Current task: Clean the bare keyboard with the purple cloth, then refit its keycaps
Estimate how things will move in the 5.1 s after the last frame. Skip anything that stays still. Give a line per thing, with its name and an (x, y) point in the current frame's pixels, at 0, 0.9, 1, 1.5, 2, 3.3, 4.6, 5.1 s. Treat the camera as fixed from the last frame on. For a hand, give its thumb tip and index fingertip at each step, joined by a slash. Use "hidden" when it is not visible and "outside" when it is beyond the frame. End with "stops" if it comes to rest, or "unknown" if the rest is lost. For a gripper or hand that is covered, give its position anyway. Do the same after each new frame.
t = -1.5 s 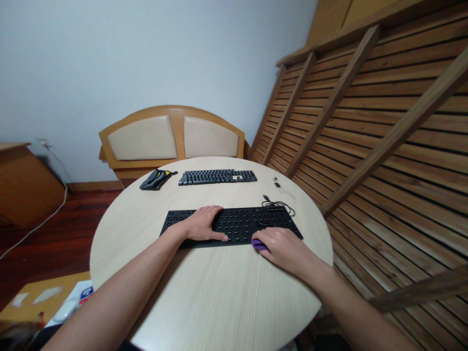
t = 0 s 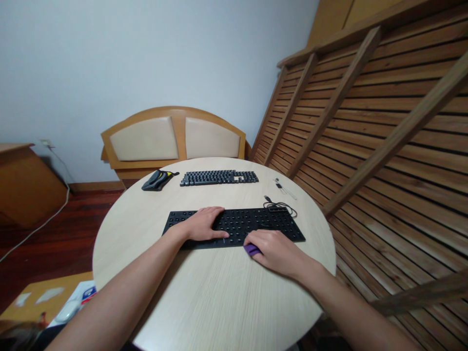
purple cloth: (252, 251) (241, 247) (237, 247) (225, 251) (205, 254) (246, 226) (252, 232) (250, 232)
left hand: (228, 236)/(225, 210) (220, 237)/(219, 209) stops
right hand: (254, 249)/(248, 249) (243, 248)/(236, 247) (240, 248)/(234, 247) (227, 252)/(223, 248) (210, 251)/(206, 251) (247, 228)/(237, 227) (254, 238)/(243, 237) (251, 237)/(241, 235)

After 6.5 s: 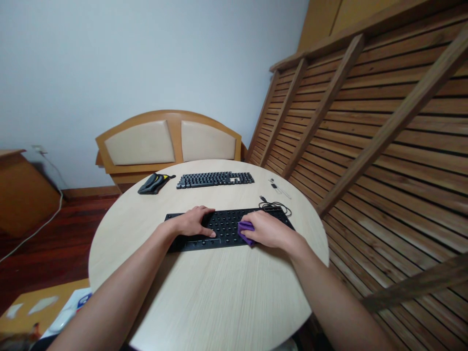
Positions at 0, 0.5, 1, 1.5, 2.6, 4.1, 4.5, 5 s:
purple cloth: (246, 232) (253, 245) (240, 213) (243, 218) (243, 219) (246, 207) (241, 215) (240, 213)
right hand: (246, 232)/(248, 234) (253, 243)/(254, 246) (241, 212)/(236, 213) (245, 219)/(237, 220) (247, 217)/(239, 220) (250, 208)/(240, 208) (245, 214)/(236, 217) (243, 214)/(235, 213)

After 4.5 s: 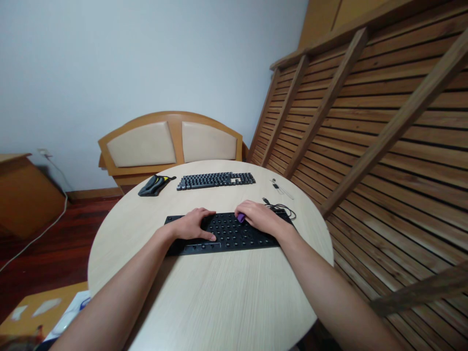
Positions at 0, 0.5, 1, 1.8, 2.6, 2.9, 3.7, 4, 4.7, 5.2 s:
purple cloth: (241, 217) (241, 215) (251, 212) (249, 220) (247, 222) (241, 224) (243, 224) (242, 220) (229, 221) (234, 214)
right hand: (245, 216)/(237, 219) (243, 216)/(235, 215) (255, 215)/(246, 214) (252, 223)/(243, 222) (248, 228)/(240, 225) (243, 224)/(234, 223) (246, 224)/(236, 226) (243, 222)/(234, 223) (227, 223)/(221, 218) (231, 219)/(228, 212)

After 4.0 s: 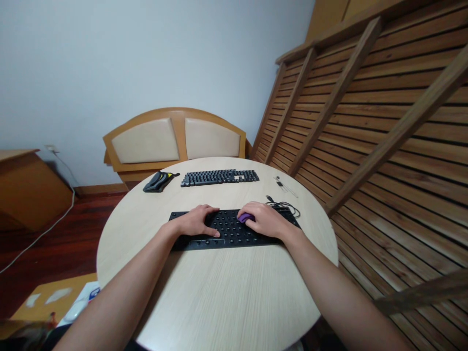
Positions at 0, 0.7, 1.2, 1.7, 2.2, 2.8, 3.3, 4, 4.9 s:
purple cloth: (246, 217) (233, 218) (238, 211) (242, 213) (244, 216) (245, 220) (239, 220) (242, 215) (240, 218)
right hand: (247, 219)/(238, 220) (231, 220)/(225, 215) (235, 216)/(232, 209) (239, 219)/(235, 211) (243, 222)/(237, 214) (244, 225)/(238, 220) (238, 223)/(233, 220) (236, 215)/(237, 208) (237, 217)/(237, 212)

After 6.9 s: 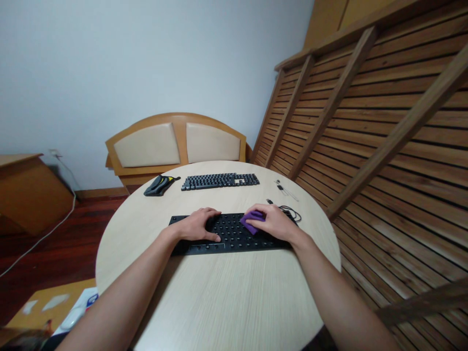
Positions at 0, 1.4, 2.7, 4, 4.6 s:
purple cloth: (252, 221) (246, 245) (225, 208) (231, 216) (230, 211)
left hand: (220, 242)/(222, 214) (248, 251)/(244, 250) (222, 210)/(229, 210) (231, 222)/(234, 222) (231, 218)/(232, 219)
right hand: (247, 222)/(244, 219) (251, 215)/(248, 215) stops

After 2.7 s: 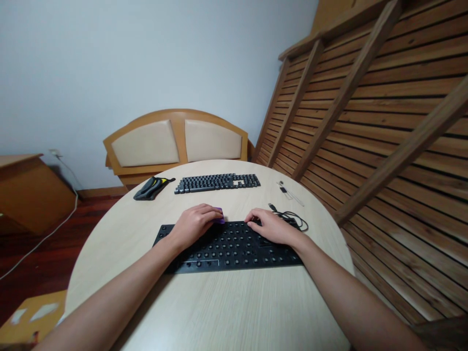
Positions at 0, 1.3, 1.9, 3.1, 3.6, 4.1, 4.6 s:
purple cloth: (219, 216) (225, 226) (225, 219) (215, 223) (219, 215) (219, 213) (221, 212)
left hand: (215, 219)/(223, 219) (225, 233)/(228, 233) (226, 228)/(226, 228) (213, 222)/(221, 225) (221, 232)/(222, 234) (223, 229)/(223, 232) (226, 227)/(224, 230)

